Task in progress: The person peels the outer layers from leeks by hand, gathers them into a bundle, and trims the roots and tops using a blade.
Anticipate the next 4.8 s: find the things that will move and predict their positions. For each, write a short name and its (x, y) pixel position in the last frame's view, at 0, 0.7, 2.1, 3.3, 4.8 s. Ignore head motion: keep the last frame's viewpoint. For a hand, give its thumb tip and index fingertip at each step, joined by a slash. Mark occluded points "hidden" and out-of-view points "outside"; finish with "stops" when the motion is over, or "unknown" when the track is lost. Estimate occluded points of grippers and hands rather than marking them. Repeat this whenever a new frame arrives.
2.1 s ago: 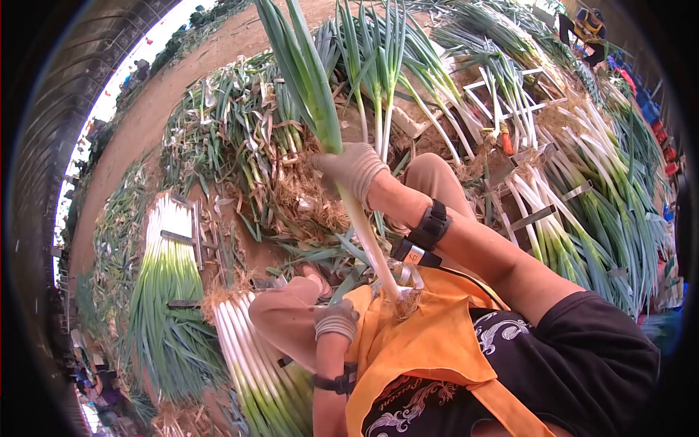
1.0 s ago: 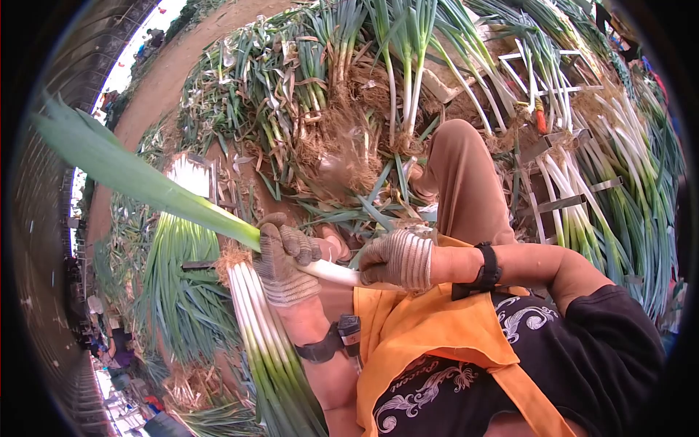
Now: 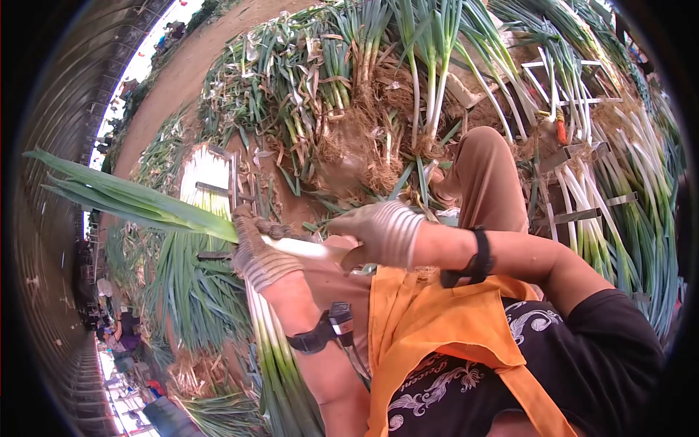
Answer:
large leek with white stalk and green leaves: (238, 234) (250, 227) (230, 256) (257, 239) (271, 220)
left hand: (238, 208)/(248, 208) (254, 209)/(253, 206) (208, 241)/(217, 231) (258, 220)/(262, 225) (266, 206)/(269, 205)
right hand: (348, 257)/(344, 234) (349, 253)/(348, 244) (397, 276)/(400, 283) (470, 298)/(465, 291) (421, 244)/(408, 242)

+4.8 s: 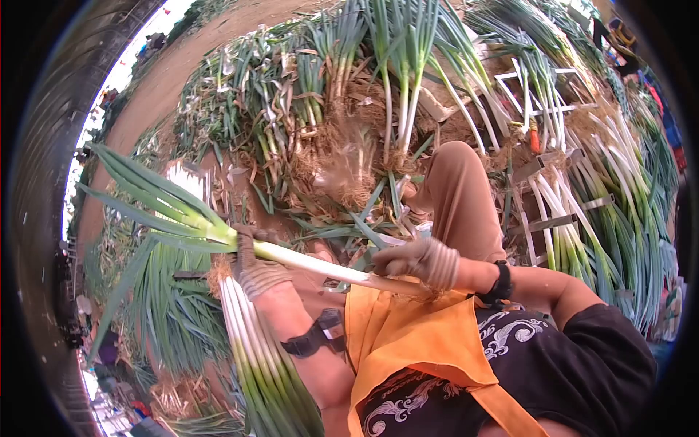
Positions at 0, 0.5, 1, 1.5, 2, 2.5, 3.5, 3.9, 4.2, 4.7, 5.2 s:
large leek with white stalk and green leaves: (242, 243) (210, 265) (208, 274) (238, 269) (253, 268) (258, 270) (243, 273) (160, 295) (169, 299) (212, 299) (217, 295)
left hand: (237, 229)/(240, 227) (201, 250)/(202, 252) (203, 257)/(203, 258) (241, 260)/(232, 250) (249, 257)/(237, 250) (253, 257)/(247, 248) (236, 257)/(232, 252) (145, 280)/(152, 281) (155, 289)/(161, 287) (199, 285)/(200, 288) (219, 311)/(215, 306)
right hand: (392, 263)/(379, 261) (376, 277)/(357, 254) (417, 228)/(412, 222) (371, 315)/(366, 304) (393, 302)/(389, 294) (398, 303)/(397, 295) (418, 298)/(416, 296) (430, 260)/(429, 253) (359, 276)/(352, 275) (413, 179)/(397, 161) (275, 313)/(270, 304)

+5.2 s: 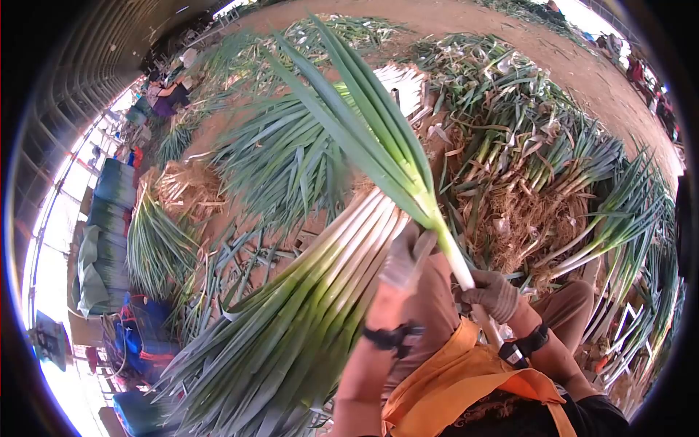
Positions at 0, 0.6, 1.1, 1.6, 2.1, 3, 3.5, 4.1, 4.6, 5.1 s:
large leek with white stalk and green leaves: (436, 223) (286, 267) (294, 266) (288, 271) (298, 266) (305, 258) (303, 261) (306, 258) (309, 255) (310, 254)
left hand: (426, 237)/(423, 227) (304, 286)/(299, 275) (302, 286)/(299, 278) (238, 305)/(229, 310) (217, 342)/(212, 345) (285, 282)/(279, 281) (286, 284)/(281, 285) (284, 284)/(282, 279) (295, 266)/(292, 270) (301, 260)/(297, 266)
right hand: (465, 296)/(459, 282) (326, 243)/(309, 234) (327, 244)/(311, 241) (334, 243)/(322, 237) (334, 243)/(323, 239) (346, 199)/(344, 189) (348, 210)/(346, 196) (353, 205)/(351, 193) (356, 204)/(350, 194) (358, 196)/(353, 187)

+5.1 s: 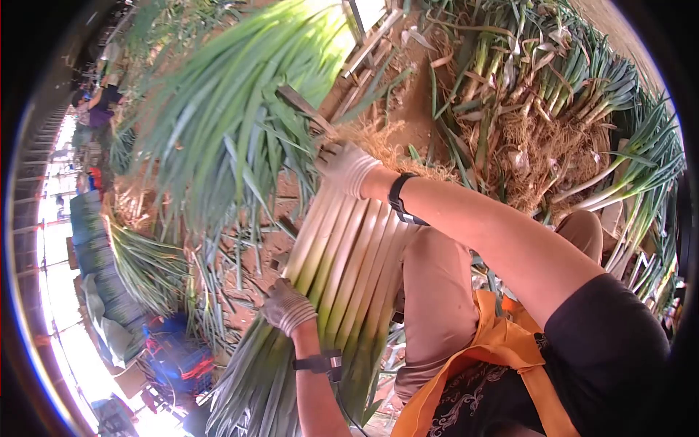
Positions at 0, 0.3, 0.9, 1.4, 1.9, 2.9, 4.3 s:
large leek with white stalk and green leaves: (292, 273) (293, 272) (282, 289) (277, 296) (284, 289) (280, 296) (289, 277)
left hand: (285, 281)/(283, 287) (287, 281)/(285, 287) (285, 280)/(284, 283) (240, 364)/(244, 364) (232, 344)/(232, 343) (245, 378)/(247, 375) (244, 363)/(245, 363)
right hand: (331, 170)/(319, 159) (338, 174)/(328, 164) (315, 201)/(308, 189) (306, 200)/(308, 192) (307, 198)/(307, 190) (306, 201)/(307, 192) (313, 195)/(311, 187)

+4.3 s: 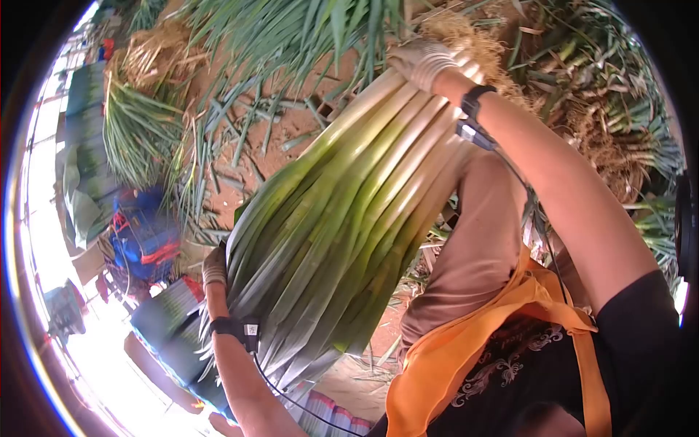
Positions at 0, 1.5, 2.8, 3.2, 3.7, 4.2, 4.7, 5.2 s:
large leek with white stalk and green leaves: (319, 147) (332, 133) stops
left hand: (222, 247)/(222, 248) (330, 337)/(323, 326) (354, 343)/(357, 336) (367, 278)/(356, 275) (330, 141)/(318, 142) (331, 142)/(323, 133) (332, 146)/(325, 142) (331, 146)/(325, 143)
right hand: (396, 61)/(392, 55) (375, 315)/(377, 309) (391, 321)/(391, 311) (496, 208)/(491, 194) (467, 76)/(464, 68) (446, 66)/(441, 55) (413, 31)/(413, 21) (442, 16)/(444, 15)

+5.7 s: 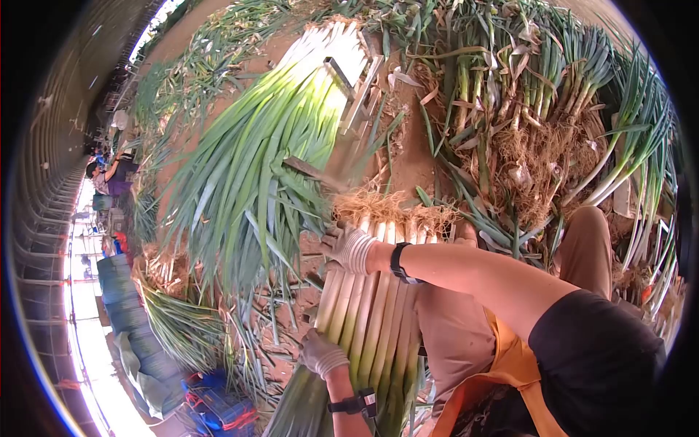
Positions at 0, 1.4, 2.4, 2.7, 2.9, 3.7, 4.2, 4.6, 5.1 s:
bunch of loose leek leaves and peelings: hidden (574, 284) (574, 284) (574, 284) (574, 284) (540, 258) (495, 313) (508, 323) (498, 300)
left hand: (320, 334)/(315, 333) (452, 289)/(437, 274) (562, 358)/(555, 351) (538, 271)/(537, 264) (497, 233)/(485, 223) (497, 239)/(490, 245) (484, 296)/(480, 297) (481, 293)/(478, 295) (482, 287)/(478, 290)
right hand: (329, 265)/(322, 243) (579, 350)/(575, 342) (614, 378)/(613, 367) (645, 301)/(642, 291) (602, 247)/(601, 246) (552, 215)/(555, 209) (521, 284)/(521, 281) (558, 319)/(556, 319) (518, 268)/(516, 271)

